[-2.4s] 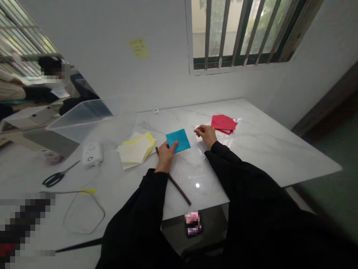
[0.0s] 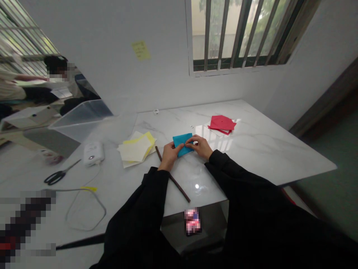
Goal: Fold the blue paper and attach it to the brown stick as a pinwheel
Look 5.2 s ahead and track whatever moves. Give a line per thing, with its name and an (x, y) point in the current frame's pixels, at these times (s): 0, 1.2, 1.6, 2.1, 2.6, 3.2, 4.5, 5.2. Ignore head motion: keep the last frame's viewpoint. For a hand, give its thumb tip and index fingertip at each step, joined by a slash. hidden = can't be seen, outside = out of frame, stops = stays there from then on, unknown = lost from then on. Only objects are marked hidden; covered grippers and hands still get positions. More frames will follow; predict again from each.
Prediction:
folded blue paper: (183, 144) (184, 144) (185, 144) (185, 144) (186, 143) (186, 144) (193, 135) (193, 137)
brown stick: (172, 178) (172, 178) (172, 178) (172, 178) (172, 178) (172, 178) (171, 176) (161, 180)
left hand: (186, 144)/(184, 143) (186, 143)/(185, 141) (187, 142)/(185, 142) (187, 144)/(186, 142) (187, 144)/(185, 142) (187, 143)/(185, 141) (164, 158)/(159, 154) (170, 155)/(168, 145)
right hand: (185, 145)/(185, 144) (185, 144)/(186, 143) (185, 144)/(189, 129) (185, 143)/(188, 138) (185, 144)/(188, 142) (185, 143)/(189, 141) (191, 136)/(192, 135) (191, 139)/(191, 136)

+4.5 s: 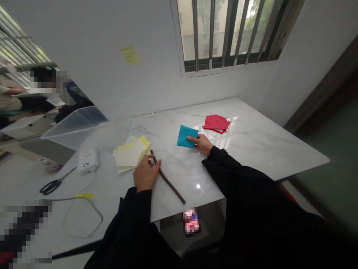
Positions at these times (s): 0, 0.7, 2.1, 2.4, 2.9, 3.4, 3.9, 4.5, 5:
folded blue paper: (187, 137) (187, 139) (183, 149) (184, 149) (183, 150) (181, 152) (180, 150) (186, 141) (177, 133)
brown stick: (166, 179) (155, 184) (160, 179) (166, 183) (163, 186) (162, 186) (162, 184) (162, 183) (162, 173)
left hand: (159, 161)/(155, 157) (165, 158)/(163, 148) (175, 154)/(177, 144) (177, 154)/(180, 147) (177, 155)/(180, 148) (177, 154)/(180, 149) (178, 155)/(181, 149) (178, 157)/(180, 150) (172, 150)/(172, 144)
right hand: (185, 138)/(186, 136) (185, 141)/(185, 138) (181, 148)/(181, 148) (181, 149)/(181, 148) (182, 150)/(182, 149) (182, 151)/(184, 148) (181, 152)/(180, 146) (186, 142)/(186, 137) (190, 133)/(192, 132)

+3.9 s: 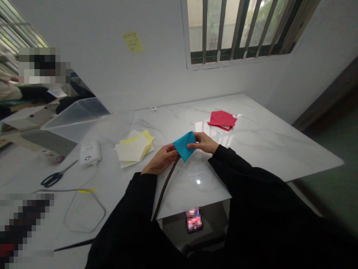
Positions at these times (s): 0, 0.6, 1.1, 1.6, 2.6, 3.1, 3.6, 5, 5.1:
folded blue paper: (185, 146) (191, 137) (182, 128) (178, 126) (180, 128) (180, 129) (181, 129) (182, 129) (184, 131)
brown stick: (167, 180) (166, 179) (167, 169) (168, 165) (168, 167) (168, 168) (166, 167) stops
left hand: (182, 151)/(186, 145) (182, 153)/(184, 146) (177, 145)/(177, 139) (175, 143)/(174, 138) (177, 145)/(175, 140) (177, 145)/(175, 140) (177, 145)/(174, 140) (177, 147)/(175, 141) (179, 148)/(177, 142)
right hand: (186, 148)/(185, 142) (191, 138)/(191, 132) (195, 129)/(197, 127) (190, 148)/(187, 152) (192, 143)/(187, 136) (195, 139)/(196, 128) (192, 142)/(191, 146) (197, 137)/(196, 128) (198, 137)/(197, 123)

